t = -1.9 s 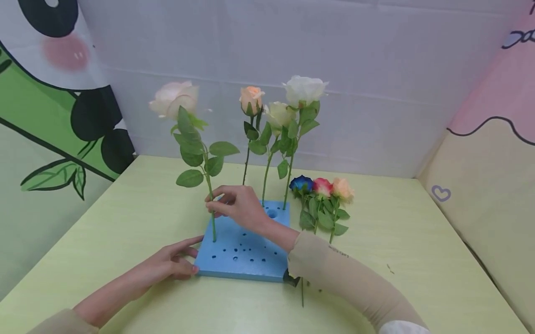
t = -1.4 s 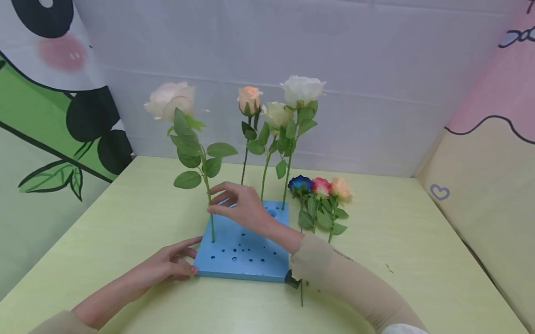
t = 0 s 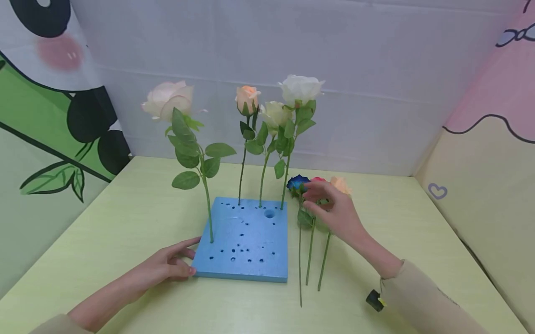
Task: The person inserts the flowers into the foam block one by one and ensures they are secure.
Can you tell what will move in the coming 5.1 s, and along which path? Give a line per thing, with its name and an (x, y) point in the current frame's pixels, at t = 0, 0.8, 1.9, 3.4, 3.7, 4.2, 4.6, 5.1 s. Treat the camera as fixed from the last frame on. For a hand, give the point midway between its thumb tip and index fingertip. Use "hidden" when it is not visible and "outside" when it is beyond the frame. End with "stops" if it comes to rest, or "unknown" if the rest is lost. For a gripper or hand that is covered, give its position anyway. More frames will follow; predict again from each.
large peach-orange rose: (332, 225) (332, 225) (332, 225) (337, 221) (340, 211) (343, 196) (343, 184) (345, 174)
right hand: (296, 195) (326, 205) (325, 219) (326, 216) (330, 207) (336, 198) (336, 194) (336, 188)

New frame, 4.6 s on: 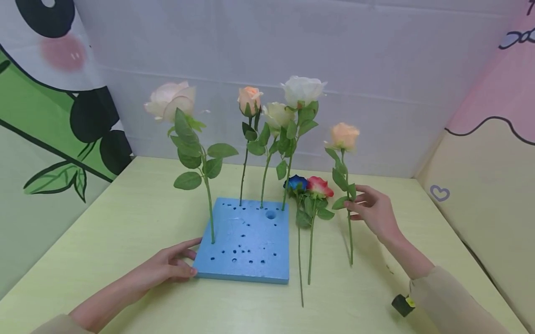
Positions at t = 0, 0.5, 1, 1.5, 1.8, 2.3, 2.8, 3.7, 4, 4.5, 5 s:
large peach-orange rose: (347, 186) (349, 176) (351, 164) (349, 151) (337, 150) (298, 160) (266, 166) (249, 170) (247, 169) (244, 170) (239, 171)
right hand: (338, 195) (337, 190) (339, 180) (333, 176) (319, 177) (282, 184) (253, 189) (237, 193) (236, 194) (234, 194) (231, 199)

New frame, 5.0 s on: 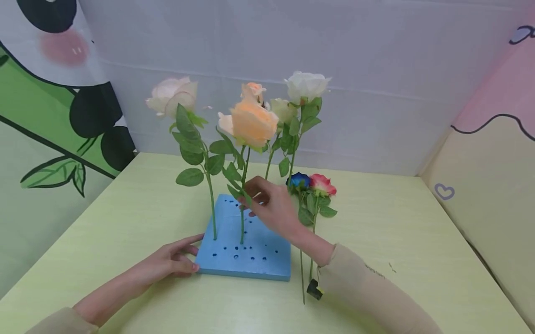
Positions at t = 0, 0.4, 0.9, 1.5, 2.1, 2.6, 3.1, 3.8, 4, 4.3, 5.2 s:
right hand: (233, 196) (229, 200) (230, 202) (231, 202) (231, 205) (248, 203) (282, 200) (310, 206) (312, 210) (312, 213) (304, 218)

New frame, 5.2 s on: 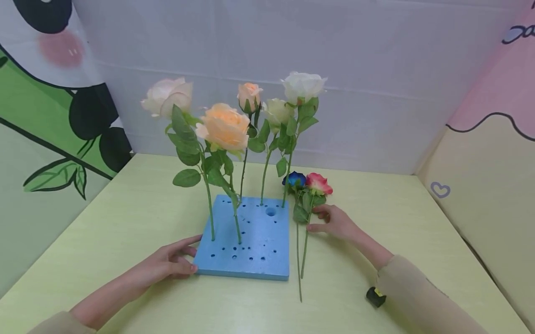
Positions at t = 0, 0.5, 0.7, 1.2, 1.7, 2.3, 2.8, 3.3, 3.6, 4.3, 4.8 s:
red-pink rose: (309, 219) (309, 216) (311, 214) (319, 213) (323, 211) (322, 209) (323, 203) (334, 184) (340, 173) (343, 154) (301, 161)
right hand: (302, 218) (302, 215) (304, 214) (312, 218) (315, 215) (314, 215) (316, 211) (324, 196) (330, 187) (323, 176) (289, 186)

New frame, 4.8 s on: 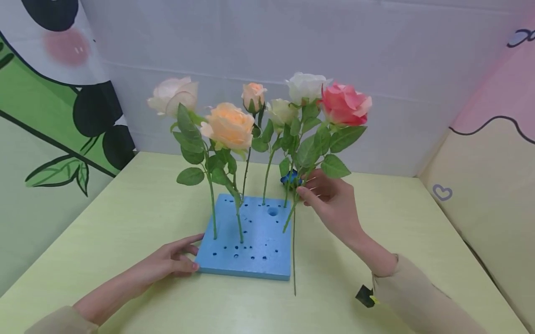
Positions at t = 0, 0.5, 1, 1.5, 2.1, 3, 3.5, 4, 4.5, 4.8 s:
red-pink rose: (317, 160) (283, 172) (270, 179) (263, 180) (259, 183) stops
right hand: (292, 186) (263, 197) (252, 202) (248, 204) (245, 210) (246, 215) (246, 215) (246, 218) (246, 217) (253, 217)

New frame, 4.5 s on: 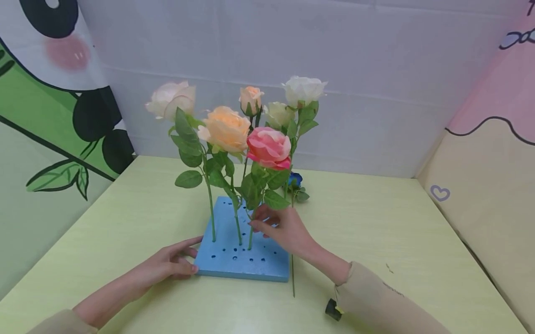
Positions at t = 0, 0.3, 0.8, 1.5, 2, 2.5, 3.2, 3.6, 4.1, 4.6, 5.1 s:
blue rose: (293, 257) (293, 257) (293, 257) (293, 257) (293, 257) (293, 257) (290, 224) (293, 224) (293, 226) (294, 225) (303, 202)
right hand: (245, 218) (251, 219) (267, 214) (286, 207) (286, 210) (286, 216) (283, 217) (283, 216) (284, 218) (285, 219) (297, 200)

